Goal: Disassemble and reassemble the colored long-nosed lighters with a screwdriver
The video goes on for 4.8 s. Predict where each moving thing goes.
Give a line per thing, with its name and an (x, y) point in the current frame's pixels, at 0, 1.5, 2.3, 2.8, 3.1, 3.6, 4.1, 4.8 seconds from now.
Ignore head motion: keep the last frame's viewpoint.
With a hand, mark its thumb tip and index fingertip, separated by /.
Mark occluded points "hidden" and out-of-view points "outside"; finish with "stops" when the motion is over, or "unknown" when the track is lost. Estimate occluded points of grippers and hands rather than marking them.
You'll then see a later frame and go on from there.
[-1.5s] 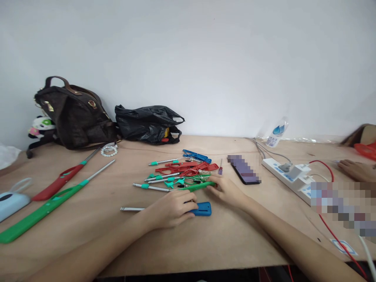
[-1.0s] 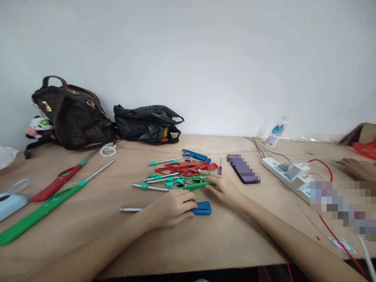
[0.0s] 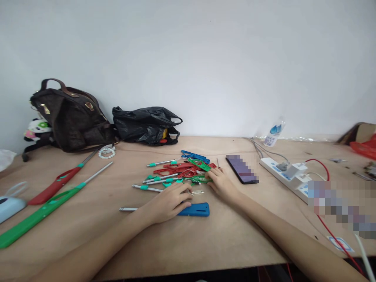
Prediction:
green lighter casing half: (198, 179) (197, 179) (199, 183) (194, 194) stops
metal lighter nozzle with teal collar and mechanism: (149, 188) (149, 188) (149, 188) (149, 188) (168, 183) (167, 181) (175, 181) (176, 180)
left hand: (190, 203)/(193, 203) (189, 200)/(193, 199) (186, 198)/(189, 190) (177, 216)/(179, 205) (165, 189)/(166, 190) (161, 184)/(161, 188) (172, 179)/(174, 186) (175, 182)/(177, 184)
right hand: (210, 182)/(205, 181) (209, 175)/(207, 179) (211, 176)/(212, 181) (204, 196)/(205, 197) (197, 183)/(192, 185) (194, 177)/(192, 179) (206, 181)/(205, 183) (210, 184)/(209, 183)

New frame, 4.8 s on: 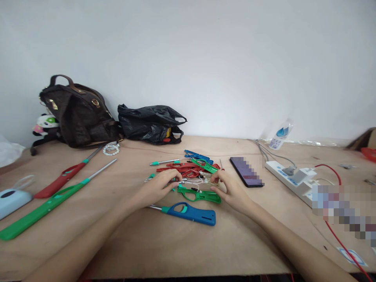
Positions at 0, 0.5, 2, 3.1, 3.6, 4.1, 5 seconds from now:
metal lighter nozzle with teal collar and mechanism: (181, 181) (181, 182) (182, 186) stops
left hand: (178, 181)/(180, 184) (177, 182)/(180, 184) (181, 187)/(182, 188) (177, 189)/(182, 189) (178, 189)/(182, 190) (177, 189)/(181, 193) (177, 187)/(180, 193)
right hand: (213, 186)/(213, 184) (214, 187)/(213, 185) (214, 196)/(212, 195) (213, 195)/(211, 195) (209, 194)/(201, 197) (206, 198)/(199, 198) (206, 198)/(198, 197)

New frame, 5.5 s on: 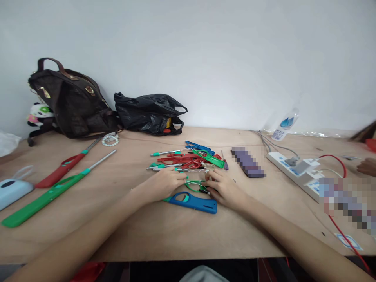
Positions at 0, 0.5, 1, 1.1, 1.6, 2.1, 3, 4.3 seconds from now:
metal lighter nozzle with teal collar and mechanism: (170, 181) (158, 183) (160, 182) (160, 182) (160, 182) (160, 182) (156, 182) hidden
left hand: (181, 184)/(180, 188) (190, 182)/(186, 183) (191, 181)/(188, 182) (191, 181)/(188, 182) (190, 179)/(188, 181) (190, 180)/(188, 182) (188, 181)/(186, 184) (187, 181)/(185, 184)
right hand: (207, 187)/(201, 188) (204, 181)/(205, 185) (204, 179)/(204, 182) (204, 178)/(204, 182) (205, 178)/(203, 181) (208, 181)/(204, 182) (203, 182)/(197, 184) (210, 186)/(211, 187)

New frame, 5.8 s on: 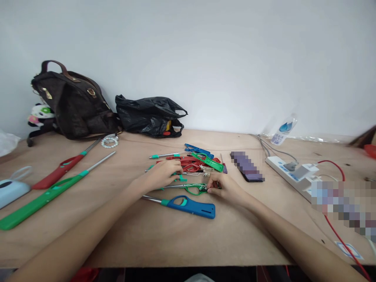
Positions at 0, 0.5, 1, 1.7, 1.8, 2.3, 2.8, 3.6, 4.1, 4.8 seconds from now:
teal plastic trigger: hidden hidden (190, 172) (187, 186) (187, 185) (194, 190) (196, 191) (198, 190) stops
left hand: (178, 174)/(181, 177) (181, 178)/(184, 182) (191, 172)/(191, 172) (190, 183)/(192, 187) (188, 184)/(193, 187) (183, 193)/(187, 197) (195, 188)/(196, 192) (197, 188)/(198, 191) stops

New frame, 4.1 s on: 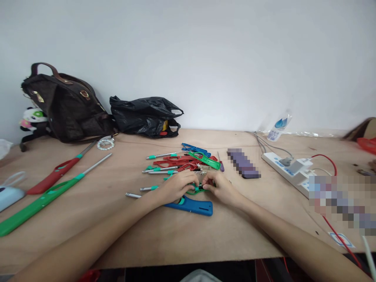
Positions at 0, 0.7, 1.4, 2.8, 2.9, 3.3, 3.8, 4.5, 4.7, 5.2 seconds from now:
left hand: (193, 186)/(197, 189) (193, 185)/(196, 189) (191, 183)/(192, 186) (187, 182)/(190, 186) (187, 183)/(190, 187) (186, 189)/(189, 192) (179, 184)/(189, 188) (185, 182)/(192, 184) stops

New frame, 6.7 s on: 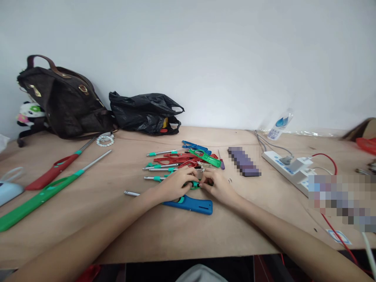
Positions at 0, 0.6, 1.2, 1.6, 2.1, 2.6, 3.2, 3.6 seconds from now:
metal lighter nozzle with teal collar and mechanism: (157, 179) (158, 178) (157, 178) (150, 185) (164, 184) stops
left hand: (190, 184)/(199, 187) (188, 184)/(199, 188) (189, 183)/(198, 189) (189, 181)/(199, 183) (179, 172)/(182, 174) (169, 169)/(173, 172) (164, 174)/(174, 177) (168, 172)/(173, 175)
right hand: (202, 184)/(204, 187) (202, 184)/(203, 184) (201, 184)/(203, 184) (201, 181)/(203, 185) (210, 170)/(207, 172) (213, 169)/(209, 170) (212, 168)/(208, 171) (215, 166)/(211, 167)

